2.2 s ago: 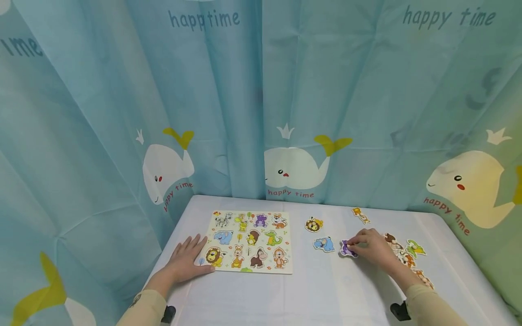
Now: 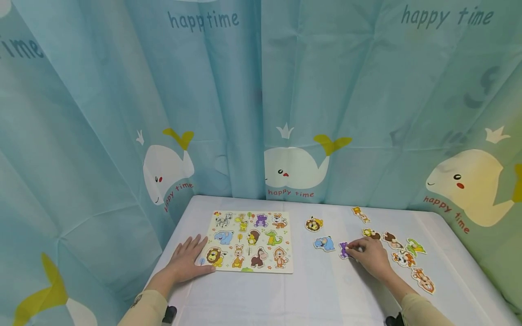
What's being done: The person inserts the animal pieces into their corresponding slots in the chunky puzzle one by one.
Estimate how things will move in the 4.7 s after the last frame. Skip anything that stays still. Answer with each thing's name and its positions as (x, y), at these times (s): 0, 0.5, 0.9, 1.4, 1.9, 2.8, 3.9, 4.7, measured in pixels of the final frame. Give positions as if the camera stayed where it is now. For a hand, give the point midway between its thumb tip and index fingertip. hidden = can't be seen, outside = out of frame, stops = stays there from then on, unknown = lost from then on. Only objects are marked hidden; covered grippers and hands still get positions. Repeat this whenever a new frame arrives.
purple hippo puzzle piece: (346, 249) (344, 247) (331, 234) (297, 223) (279, 219) (261, 220) stops
right hand: (349, 252) (347, 249) (333, 235) (299, 225) (281, 221) (265, 220) stops

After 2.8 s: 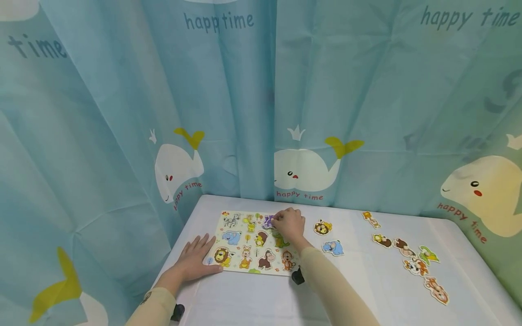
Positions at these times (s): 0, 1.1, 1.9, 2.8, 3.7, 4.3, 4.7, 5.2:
right hand: (273, 222) (270, 222) (269, 222) (275, 216) (318, 227) (386, 240) (418, 260) (421, 265)

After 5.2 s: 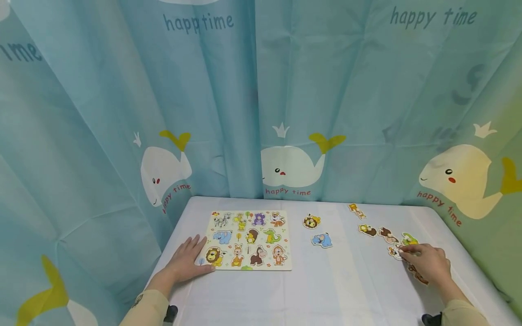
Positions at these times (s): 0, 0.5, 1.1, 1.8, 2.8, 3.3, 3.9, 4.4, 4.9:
orange and white fox puzzle piece: (397, 254) (383, 250) (363, 251) (363, 250) (360, 246) (333, 227) (301, 217) (284, 217) (278, 219)
right hand: (404, 251) (389, 250) (366, 254) (365, 252) (363, 248) (336, 229) (303, 217) (287, 217) (279, 221)

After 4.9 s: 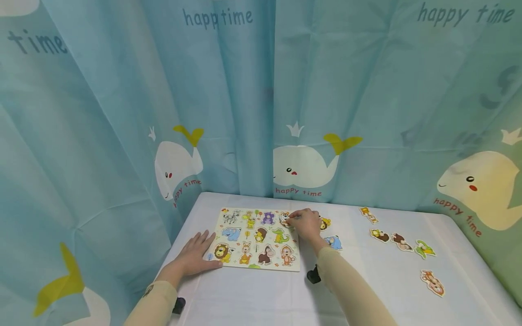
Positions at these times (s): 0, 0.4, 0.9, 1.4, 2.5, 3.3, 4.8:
right hand: (288, 221) (287, 221) (286, 221) (286, 221) (290, 219) (321, 218) (332, 243)

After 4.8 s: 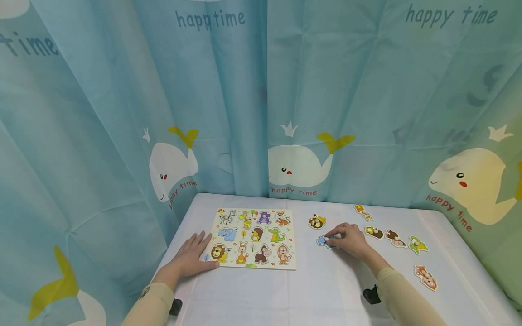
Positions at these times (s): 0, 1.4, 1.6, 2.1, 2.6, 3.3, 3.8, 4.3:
blue elephant puzzle piece: (325, 242) (326, 241) (324, 239) (308, 226) (281, 223) (252, 225) (239, 227) (232, 230)
right hand: (327, 241) (327, 241) (326, 238) (310, 225) (283, 224) (252, 226) (240, 227) (234, 230)

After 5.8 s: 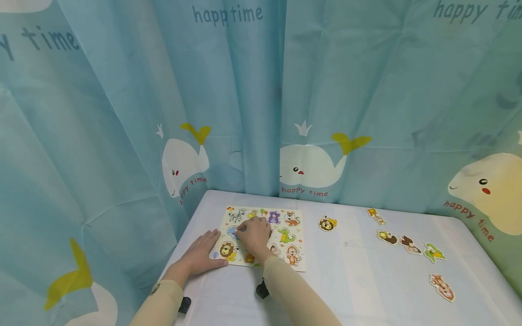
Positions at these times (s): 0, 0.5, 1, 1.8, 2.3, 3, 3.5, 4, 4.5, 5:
right hand: (236, 233) (235, 231) (235, 232) (238, 230) (261, 213) (299, 211) (344, 219) (388, 234) (393, 239) (393, 241)

